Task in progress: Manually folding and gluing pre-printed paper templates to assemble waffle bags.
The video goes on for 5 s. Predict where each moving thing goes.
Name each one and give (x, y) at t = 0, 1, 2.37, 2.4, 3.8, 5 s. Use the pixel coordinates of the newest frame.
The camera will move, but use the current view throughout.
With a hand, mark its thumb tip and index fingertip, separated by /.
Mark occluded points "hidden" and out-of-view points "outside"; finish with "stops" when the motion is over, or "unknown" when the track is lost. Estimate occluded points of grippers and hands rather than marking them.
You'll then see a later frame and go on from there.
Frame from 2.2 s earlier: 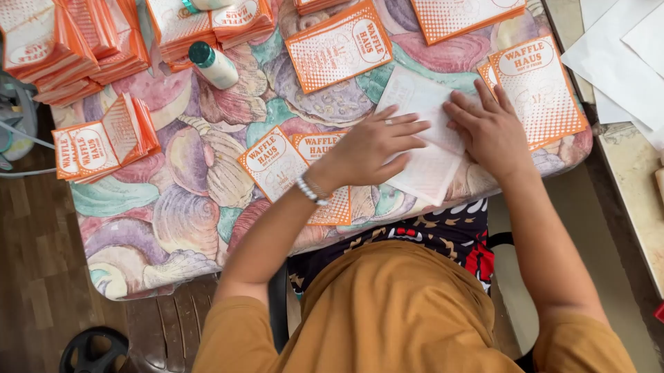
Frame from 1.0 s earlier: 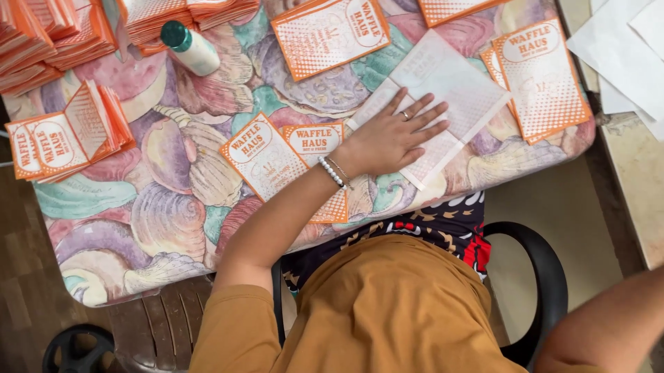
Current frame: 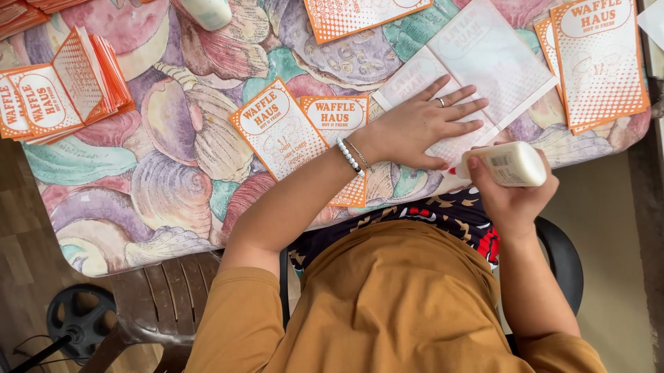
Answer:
orange and white waffle bag template: (465, 83) (465, 84) (463, 87) (463, 87) (501, 72) (471, 79)
white glue bottle with red tip: (505, 165) (523, 161) (550, 142) (556, 137) (545, 160) (592, 165)
left hand: (445, 168)/(482, 124) (443, 169)/(480, 124) (440, 169)/(478, 124) (441, 169)/(479, 124) (431, 86)/(433, 79) (395, 154)/(409, 114)
right hand: (473, 156)/(503, 148) (494, 156)/(552, 161) (525, 134)/(576, 140) (530, 130)/(582, 137) (515, 147)/(538, 148) (566, 151)/(612, 155)

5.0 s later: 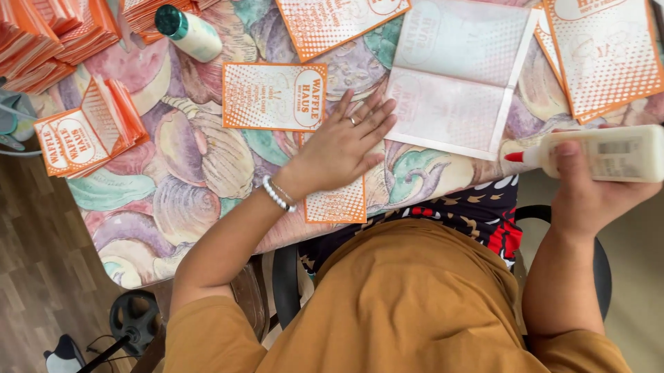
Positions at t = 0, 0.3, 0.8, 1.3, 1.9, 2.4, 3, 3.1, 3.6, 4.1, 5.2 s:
orange and white waffle bag template: (456, 77) (444, 80) (445, 82) (439, 81) (439, 85) (438, 87) (438, 87) (437, 87) (437, 88) (438, 87) (458, 69)
white glue bottle with red tip: (600, 154) (631, 153) (477, 165) (407, 167) (409, 167) (434, 158) (460, 149) (469, 145) (497, 134) (518, 130) hidden
left hand: (387, 159)/(397, 117) (427, 195)/(418, 144) (405, 173)/(414, 165) (398, 173)/(411, 167) (403, 171)/(411, 167) (402, 169)/(409, 167) (402, 170)/(407, 168) (400, 169)/(407, 168) (398, 171)/(407, 169) (393, 176)/(407, 169) (436, 91)/(386, 24)
right hand: (569, 141)/(622, 142) (606, 134)/(653, 121) (464, 156)/(500, 146) (447, 162)/(505, 153) (457, 157)/(511, 155) (484, 150)/(542, 148) (514, 138)/(573, 139) (524, 135)/(583, 140) (562, 117)/(620, 111) (558, 121)/(628, 120) unknown

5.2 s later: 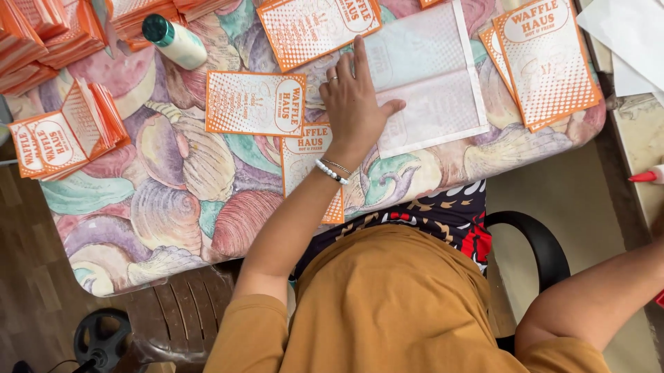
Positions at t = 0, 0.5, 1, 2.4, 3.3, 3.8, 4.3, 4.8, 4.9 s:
orange and white waffle bag template: (423, 81) (432, 93) (445, 134) (427, 171) (420, 195) (382, 185) (381, 174) (402, 189) (404, 192)
left hand: (405, 102)/(356, 38) (387, 87)/(346, 37) (389, 173)/(413, 155) (400, 153)/(394, 146) (387, 167)/(385, 164) (367, 157)/(370, 155) (344, 147)/(348, 147) (412, 181)/(408, 157) (398, 167)/(395, 166)

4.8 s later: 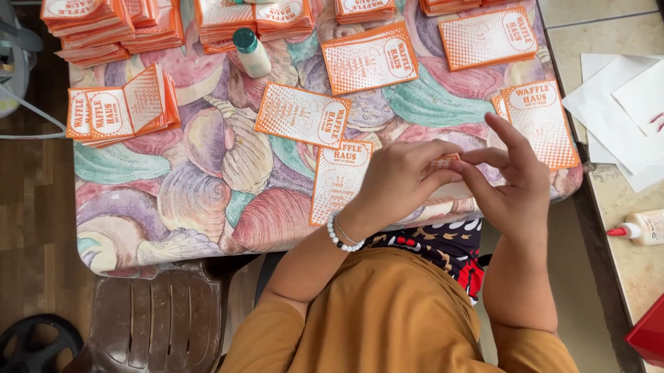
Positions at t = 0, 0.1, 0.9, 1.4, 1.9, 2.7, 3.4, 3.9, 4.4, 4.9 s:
orange and white waffle bag template: (448, 181) (449, 184) (467, 177) (467, 184) (468, 185) (445, 176) (433, 178) (437, 169) (400, 154) (410, 139)
left hand: (460, 173)/(458, 156) (450, 161)/(446, 161) (420, 153)/(411, 153) (414, 155)/(411, 154) (418, 156)/(415, 157) (425, 154)/(428, 158) (396, 140)/(394, 143) (415, 159)/(417, 153) (358, 122)/(357, 127) (365, 120)/(370, 124)
right hand: (456, 164)/(492, 118) (472, 184)/(498, 124) (518, 163)/(574, 137) (520, 165)/(580, 140) (524, 165)/(571, 143) (439, 154)/(442, 158) (489, 162)/(497, 168) (440, 169)/(459, 140) (538, 154)/(525, 159) (388, 186)/(376, 175)

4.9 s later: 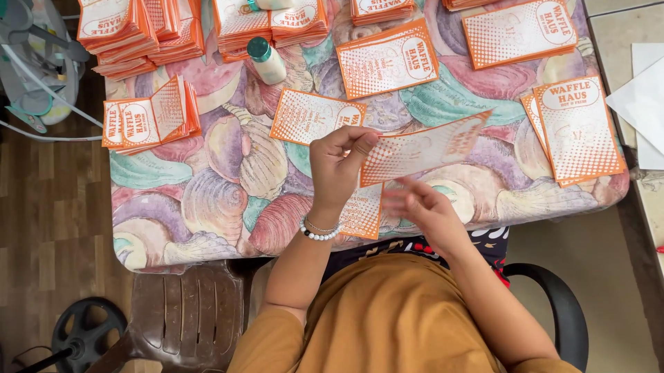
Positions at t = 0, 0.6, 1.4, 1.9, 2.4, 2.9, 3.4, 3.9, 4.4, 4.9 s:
orange and white waffle bag template: (423, 149) (455, 151) (580, 122) stops
white glue bottle with red tip: (661, 249) (661, 249) (661, 249) (661, 249) (661, 249) (661, 249) (661, 249) outside outside (513, 196)
orange and white waffle bag template: (356, 202) (356, 202) (361, 185) (386, 193) (463, 165) (474, 140) (468, 133) (466, 123) (463, 127) (454, 135)
left hand: (374, 132)/(379, 136) (417, 148)/(418, 145) (357, 234)/(368, 219) (373, 229)/(380, 228) (416, 178)/(405, 169) (444, 165)/(460, 156) (456, 173)/(479, 155) (451, 160)/(472, 144) (445, 161)/(467, 146) (412, 190)/(453, 164)
right hand: (402, 196)/(391, 183) (478, 158)/(497, 152) (650, 97)/outside (478, 204)/(488, 180) (476, 180)/(495, 152) (507, 141)/(499, 112) (650, 92)/(662, 83) outside outside (491, 194)/(512, 196)

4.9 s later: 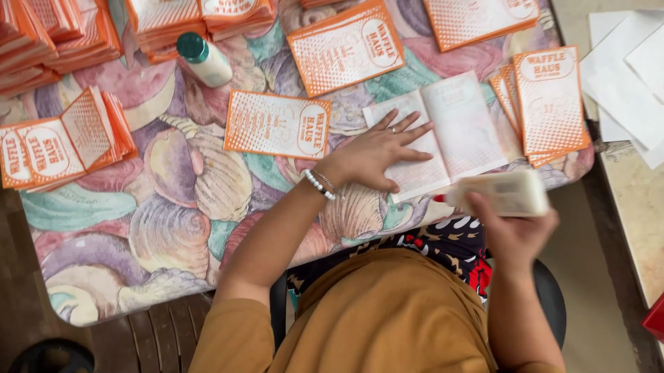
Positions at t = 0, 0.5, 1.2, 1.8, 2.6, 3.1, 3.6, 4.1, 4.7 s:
white glue bottle with red tip: (500, 195) (461, 193) (443, 199) (475, 192) (473, 194) (459, 202) (486, 190) (522, 185) (577, 206)
orange and white waffle bag template: (436, 137) (435, 134) (434, 129) (434, 131) (433, 133) (433, 132) (432, 132) (433, 136) (422, 147)
left hand: (392, 192)/(431, 160) (397, 195)/(432, 158) (394, 193)/(433, 158) (393, 194)/(434, 157) (393, 193)/(433, 157) (393, 192)/(433, 157) (391, 191)/(433, 157) (393, 194)/(432, 158) (403, 182)/(430, 168)
right hand: (474, 190)/(495, 189) (440, 189)/(464, 184) (426, 193)/(451, 191) (463, 186)/(500, 186) (461, 190)/(503, 194) (449, 200)/(491, 201) (479, 185)/(517, 195) (513, 176)/(552, 183) (560, 195)/(590, 205)

